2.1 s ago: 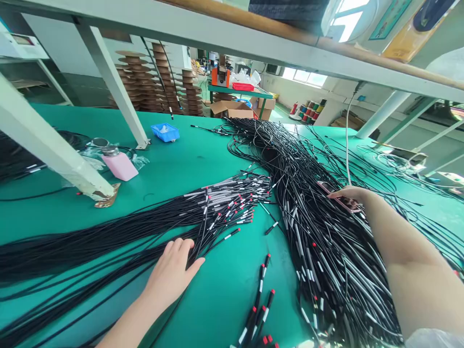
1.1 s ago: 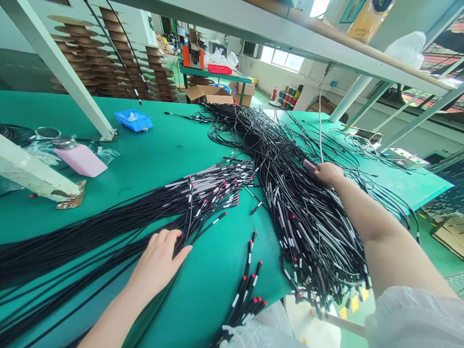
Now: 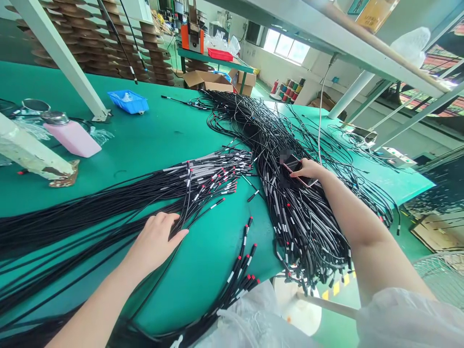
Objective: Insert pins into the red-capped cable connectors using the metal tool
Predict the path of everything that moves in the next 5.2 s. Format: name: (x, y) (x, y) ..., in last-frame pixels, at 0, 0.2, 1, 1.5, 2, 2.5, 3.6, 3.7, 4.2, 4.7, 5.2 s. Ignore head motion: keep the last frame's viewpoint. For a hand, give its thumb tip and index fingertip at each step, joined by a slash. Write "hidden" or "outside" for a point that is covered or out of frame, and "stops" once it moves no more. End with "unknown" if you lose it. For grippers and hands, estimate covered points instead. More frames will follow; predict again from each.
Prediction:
bunch of red-capped black cables: (184, 212) (185, 211) (185, 212) (183, 211) (183, 212) (183, 212) (193, 200) (193, 199) (154, 187) (166, 200) (176, 210)
left hand: (186, 229)/(179, 219) (186, 228)/(179, 219) (188, 227)/(179, 219) (188, 227)/(177, 218) (188, 227)/(177, 219) (188, 227)/(177, 219) (197, 214)/(193, 218) (205, 209)/(197, 215) (169, 204)/(172, 206) unknown
right hand: (292, 171)/(297, 167) (290, 171)/(297, 169) (300, 168)/(302, 171) (296, 172)/(300, 172) (297, 171)/(299, 172) (298, 175)/(299, 171) (308, 176)/(305, 168) (309, 174)/(306, 167) (306, 173)/(305, 167) (302, 176)/(306, 166) (308, 182)/(308, 168)

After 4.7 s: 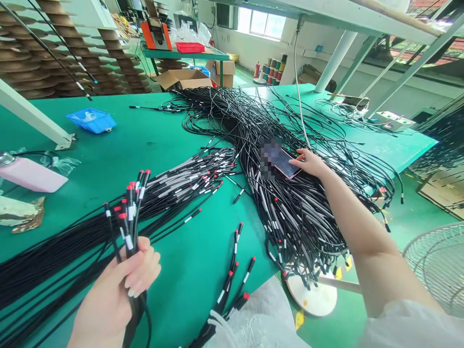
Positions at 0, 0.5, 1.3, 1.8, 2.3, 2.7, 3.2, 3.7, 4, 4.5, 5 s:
bunch of red-capped black cables: (117, 236) (136, 242) (140, 243) (138, 246) (142, 249) (181, 262) (197, 228) (193, 233) (188, 240) (195, 229) (194, 227)
right hand: (288, 165)/(292, 153) (295, 170)/(294, 154) (290, 166)/(293, 152) (294, 160)/(294, 156) (293, 159)/(296, 151) (222, 225)/(221, 228) (207, 195)/(218, 195) (219, 242)/(221, 239) (195, 279)/(181, 271) (222, 244)/(214, 236) (265, 162)/(267, 156)

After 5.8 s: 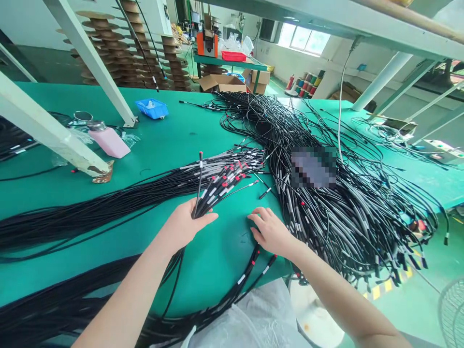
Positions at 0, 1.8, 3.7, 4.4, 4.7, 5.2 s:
bunch of red-capped black cables: (208, 198) hidden hidden hidden (239, 229) (239, 229)

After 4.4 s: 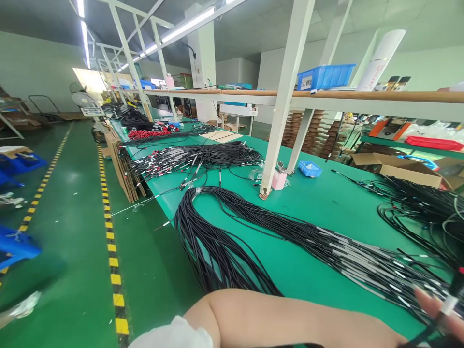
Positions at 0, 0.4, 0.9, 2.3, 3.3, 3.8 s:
bunch of red-capped black cables: hidden outside outside outside outside (393, 316)

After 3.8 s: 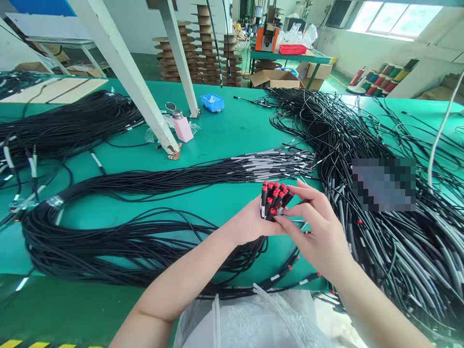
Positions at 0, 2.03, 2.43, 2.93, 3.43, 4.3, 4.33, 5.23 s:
left hand: (294, 230)/(291, 210) (290, 231)/(276, 235) (287, 233)/(286, 231) (289, 234)/(283, 229) (278, 229)/(272, 228) (290, 232)/(280, 240) (291, 233)/(280, 240) (297, 223)/(277, 228)
right hand: (279, 214)/(281, 212) (286, 211)/(286, 201) (283, 212)/(279, 213) (283, 207)/(282, 208) (268, 215)/(269, 214) (276, 215)/(265, 212) (276, 215)/(267, 214) (291, 215)/(274, 180)

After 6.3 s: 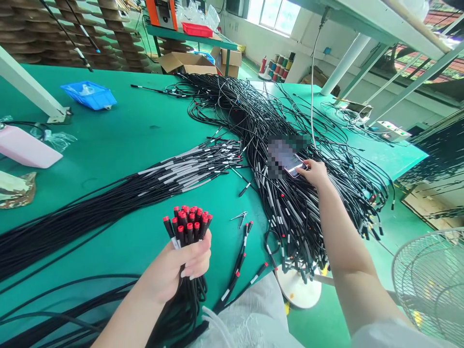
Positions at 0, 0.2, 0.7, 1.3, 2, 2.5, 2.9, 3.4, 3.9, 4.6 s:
left hand: (215, 238)/(206, 250) (216, 238)/(205, 251) (213, 239)/(207, 250) (214, 235)/(206, 246) (211, 236)/(204, 246) (213, 237)/(205, 247) (215, 238)/(205, 247) (212, 234)/(205, 247) (213, 229)/(209, 237) (213, 227)/(208, 236)
right hand: (297, 167)/(302, 164) (296, 169)/(302, 165) (295, 165)/(295, 165) (297, 170)/(303, 167) (280, 146)/(284, 147) (286, 150)/(288, 150) (280, 149)/(283, 152) (282, 148)/(283, 148) (282, 150)/(282, 151) (287, 163)/(285, 152)

